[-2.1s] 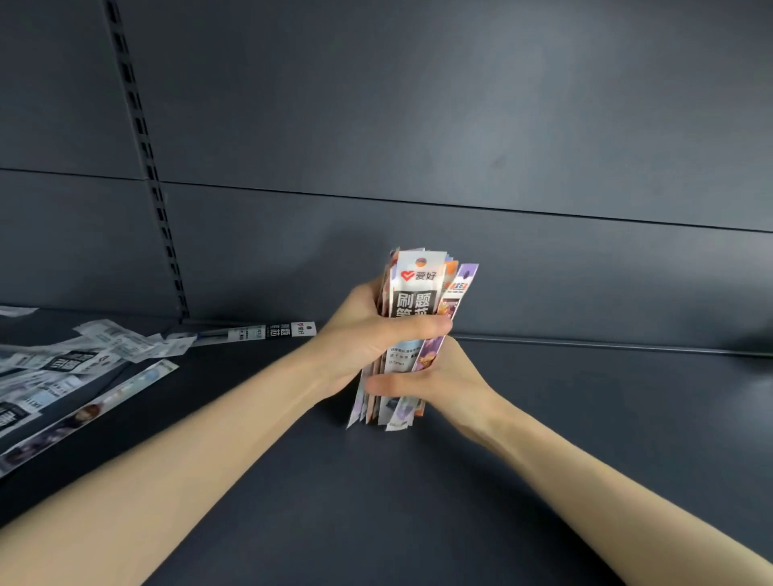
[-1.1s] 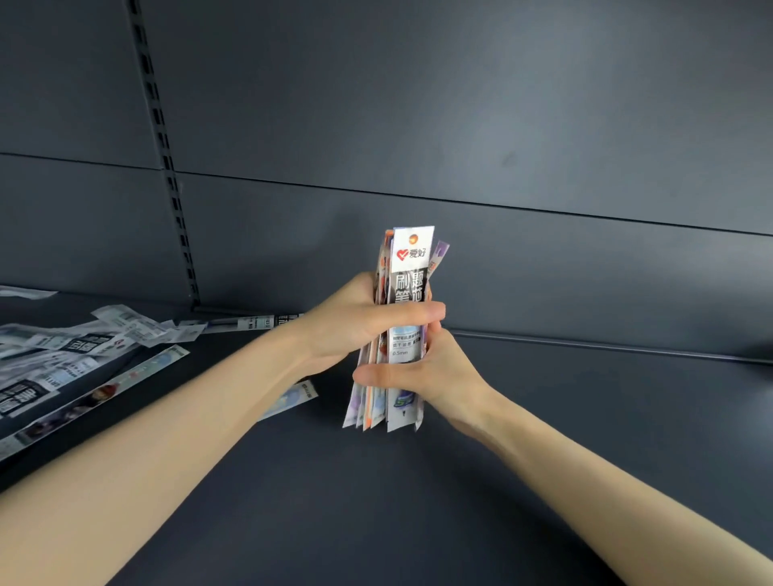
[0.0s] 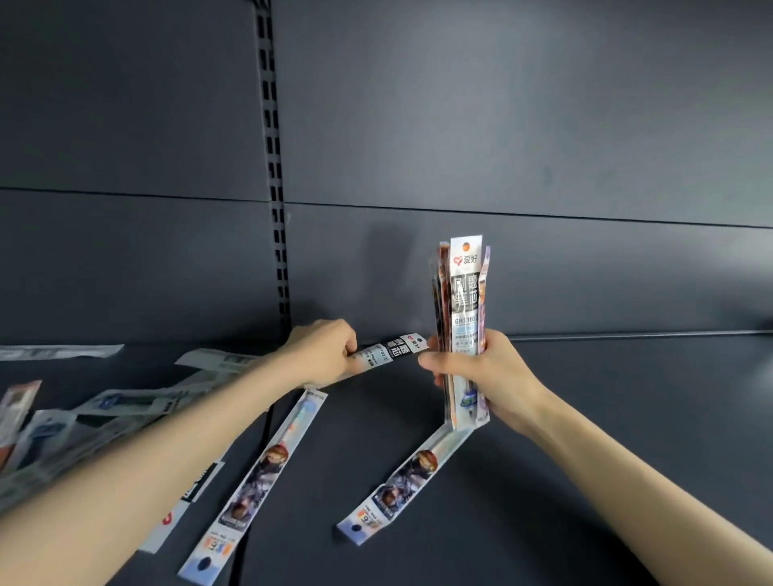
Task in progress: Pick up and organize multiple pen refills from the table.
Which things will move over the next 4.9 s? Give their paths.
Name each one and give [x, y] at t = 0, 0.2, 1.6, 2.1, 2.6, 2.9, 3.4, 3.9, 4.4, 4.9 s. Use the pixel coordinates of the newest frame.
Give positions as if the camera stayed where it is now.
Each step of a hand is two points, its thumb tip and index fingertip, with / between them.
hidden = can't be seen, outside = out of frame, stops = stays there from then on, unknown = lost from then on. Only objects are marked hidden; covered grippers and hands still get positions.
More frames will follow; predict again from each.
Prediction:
thick bundle of pen refills: [463, 332] [467, 334] [570, 397] [519, 392] [484, 390] [479, 392] [461, 390] [360, 349] [333, 344] [341, 341]
black-label refill packet: [362, 360] [364, 356] [557, 388] [499, 371] [472, 356] [467, 373] [448, 379] [324, 343] [292, 337] [303, 332]
blue cartoon refill packet: [407, 480] [407, 480] [466, 461] [445, 378] [420, 433] hidden hidden hidden hidden hidden
small bunch of black-label refill packets: [230, 364] [230, 364] [230, 364] [230, 364] [230, 364] [230, 364] [230, 364] [230, 364] [267, 381] [251, 379]
left hand: [367, 360]/[349, 356] [365, 361]/[362, 353] [483, 480]/[482, 476] [473, 361]/[447, 330] [539, 360]/[510, 330] [522, 372]/[515, 347] [503, 367]/[504, 364] [377, 332]/[385, 316] [253, 399]/[264, 350] [264, 394]/[265, 364]
right hand: [416, 359]/[427, 352] [423, 358]/[432, 351] [523, 439]/[507, 419] [470, 431]/[467, 401] [446, 441]/[426, 402] [448, 457]/[429, 417] [422, 446]/[405, 393] [323, 391]/[316, 368] [286, 379]/[294, 367] [299, 379]/[309, 373]

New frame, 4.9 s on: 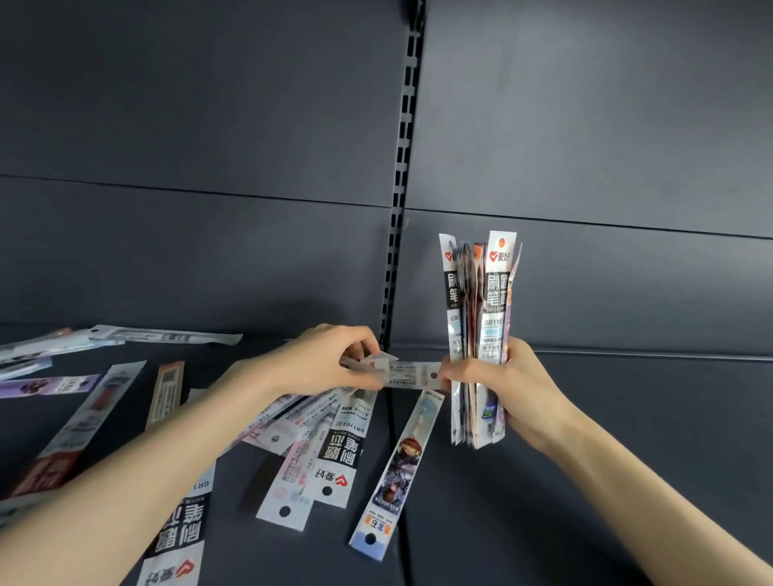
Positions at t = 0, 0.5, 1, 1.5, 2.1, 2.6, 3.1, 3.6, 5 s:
thick bundle of pen refills: [482, 341] [474, 347] [493, 329] [572, 338] [569, 353] [586, 356] [604, 363] [589, 372] [533, 358]
black-label refill packet: [454, 329] [446, 336] [466, 315] [545, 321] [543, 337] hidden hidden hidden hidden
small bunch of black-label refill packets: [362, 372] [345, 373] [357, 288] [526, 324] [534, 354] [495, 369] [535, 364] [577, 385] hidden
left hand: [389, 387]/[383, 358] [365, 384]/[370, 365] [386, 279]/[381, 278] [511, 271]/[503, 281] [528, 323]/[524, 330] [466, 312]/[489, 327] [524, 325]/[556, 327] [604, 319]/[570, 298] [593, 330]/[574, 323]
right hand: [444, 373]/[445, 370] [438, 381]/[437, 373] [454, 365]/[444, 338] [521, 371]/[509, 336] [517, 383]/[513, 357] [536, 379]/[536, 363] [564, 395]/[543, 376] [545, 403]/[531, 371] [485, 414]/[484, 390]

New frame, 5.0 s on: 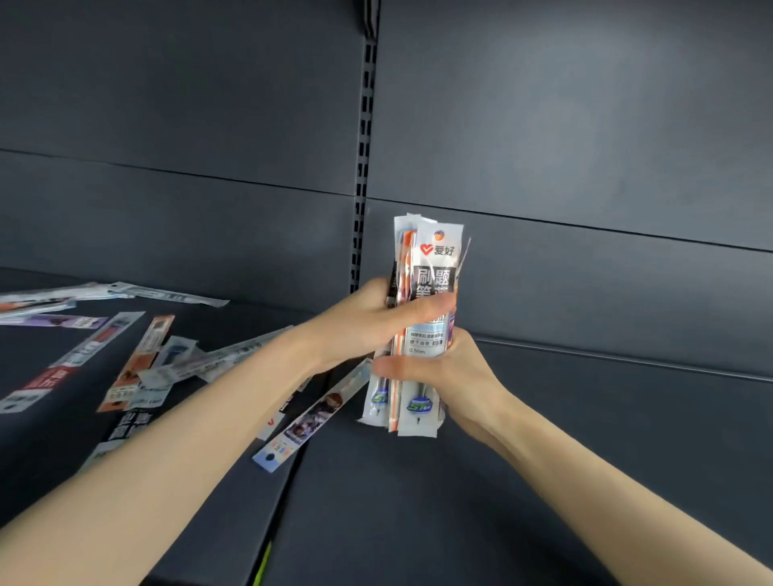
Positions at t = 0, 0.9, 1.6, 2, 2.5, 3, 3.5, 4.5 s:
thick bundle of pen refills: [418, 326] [290, 295] [290, 269] [348, 306] [420, 339] [421, 351] [421, 353] [420, 345]
clear pinkish refill packet: [217, 356] [217, 343] [188, 315] [253, 285] [374, 315] [390, 326] [388, 319] [391, 317]
blue cartoon refill packet: [314, 416] [314, 416] [314, 416] [314, 416] [314, 416] [312, 409] [286, 380] [354, 340]
black-label refill packet: [283, 391] [283, 391] [283, 391] [283, 391] [283, 391] [283, 391] [306, 379] [362, 329]
left hand: [456, 301]/[463, 301] [243, 366]/[249, 337] [233, 338]/[246, 318] [260, 299]/[257, 288] [334, 361]/[327, 317] [322, 411]/[293, 384] [294, 380]/[272, 398] [363, 325]/[357, 243]
right hand: [375, 370]/[378, 351] [264, 320]/[276, 309] [260, 309]/[265, 289] [326, 344]/[330, 324] [382, 370]/[388, 353] [381, 381]/[386, 377] [380, 380]/[386, 365] [377, 367]/[378, 349]

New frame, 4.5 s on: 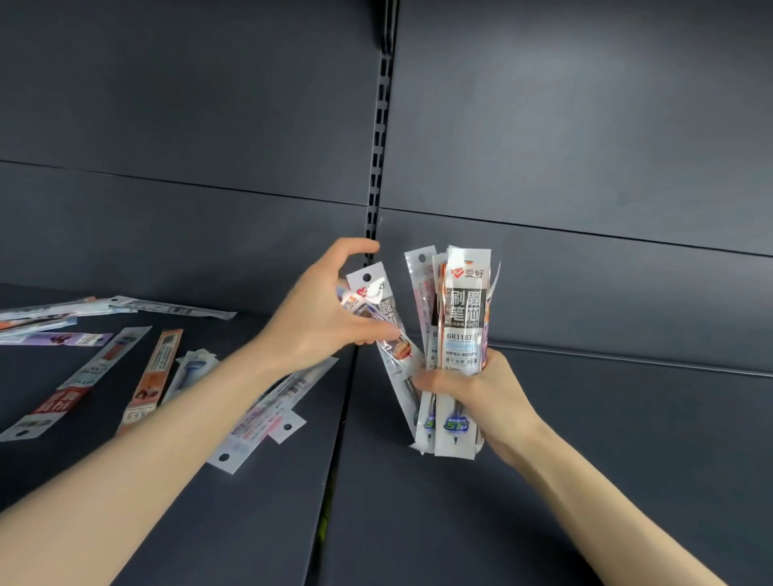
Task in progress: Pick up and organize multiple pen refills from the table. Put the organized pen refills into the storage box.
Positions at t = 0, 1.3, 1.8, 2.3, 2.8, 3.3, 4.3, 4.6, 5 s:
thick bundle of pen refills: [457, 353] [429, 338] [442, 373] [451, 388] stops
red-label refill packet: [268, 416] [268, 416] [268, 416] [268, 416] [268, 416] [268, 416] [292, 418] [243, 412] [178, 369]
black-label refill packet: [273, 360] [273, 360] [273, 360] [273, 360] [273, 360] [273, 360] [264, 355] [231, 369] [175, 347]
black-label refill packet: [285, 425] [285, 425] [285, 425] [285, 425] [285, 425] [285, 425] [204, 375] [146, 384] [81, 368]
left hand: [397, 335]/[387, 254] [447, 306]/[453, 295] [416, 321]/[389, 317] [425, 349]/[424, 335] [393, 333]/[394, 327] [194, 353]/[198, 359] [135, 385]/[202, 348] [149, 386]/[196, 315] [117, 340]/[148, 330]
right hand: [410, 376]/[411, 358] [398, 370]/[416, 335] [420, 353]/[423, 366] [452, 356]/[445, 353] [437, 326]/[432, 317] [264, 351]/[263, 354] [222, 376]/[279, 355] [189, 386]/[205, 356] [137, 360]/[137, 334]

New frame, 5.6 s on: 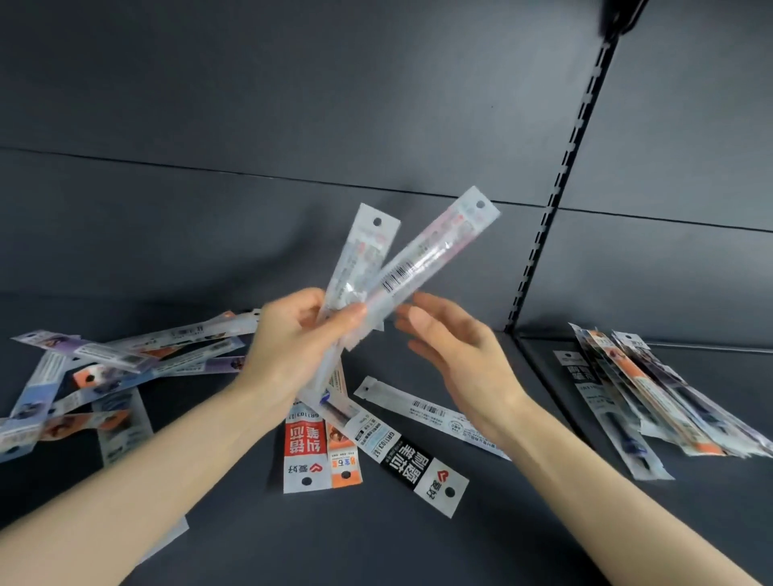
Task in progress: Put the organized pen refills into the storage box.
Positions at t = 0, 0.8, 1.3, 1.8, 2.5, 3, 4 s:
red-label refill packet: [420, 266] [412, 315] [419, 316] [400, 323] [480, 346] [474, 342] [493, 282]
black-label refill packet: [350, 296] [356, 309] [348, 313] [362, 308] [460, 315] [454, 327] hidden
black-label refill packet: [389, 448] [389, 448] [389, 448] [389, 448] [389, 448] [389, 420] [316, 282]
black-label refill packet: [432, 417] [432, 417] [432, 417] [432, 417] [432, 417] [471, 467] [371, 295]
left hand: [364, 306]/[361, 308] [354, 296]/[384, 290] [375, 329]/[378, 311] [379, 315]/[394, 309] [397, 462]/[421, 382] [402, 442]/[397, 419] [346, 288]/[341, 278]
right hand: [414, 312]/[405, 298] [412, 319]/[404, 338] [416, 329]/[405, 332] [393, 344]/[390, 337] [470, 352]/[454, 350] [465, 340]/[444, 349] [446, 271]/[451, 293]

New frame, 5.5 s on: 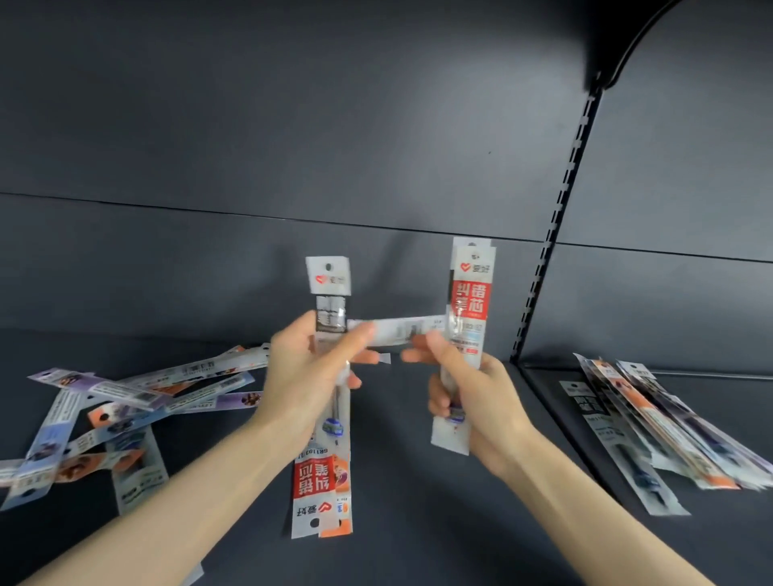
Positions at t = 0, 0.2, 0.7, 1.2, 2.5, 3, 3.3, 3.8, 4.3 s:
red-label refill packet: [464, 344] [464, 343] [455, 342] [443, 359] [378, 331] [242, 318] [225, 319] [235, 317] [221, 289]
black-label refill packet: [331, 350] [373, 368] [357, 370] [386, 379] [350, 348] [213, 331] [198, 329] [205, 330] [183, 295]
black-label refill packet: [399, 330] [432, 321] [426, 346] [419, 347] [365, 322] [230, 309] [215, 311] [225, 312] hidden
purple cartoon refill packet: [99, 388] [99, 388] [99, 388] [99, 388] [99, 388] [161, 391] [168, 379] [35, 357] [19, 414]
red-label refill packet: [193, 370] [193, 370] [193, 370] [193, 370] [193, 370] [193, 370] [175, 371] [132, 332] [132, 326]
left hand: [372, 326]/[365, 322] [417, 373]/[416, 366] [366, 321]/[391, 321] [386, 341]/[390, 336] [267, 368]/[263, 350] [168, 406]/[182, 365] [159, 403]/[163, 380] [120, 346]/[113, 347] [126, 320]/[133, 370]
right hand: [429, 330]/[412, 352] [432, 326]/[413, 344] [410, 382]/[408, 382] [397, 381]/[389, 387] [315, 359]/[331, 394] [197, 329]/[193, 354] [183, 329]/[180, 351] [189, 335]/[191, 349] [149, 292]/[169, 311]

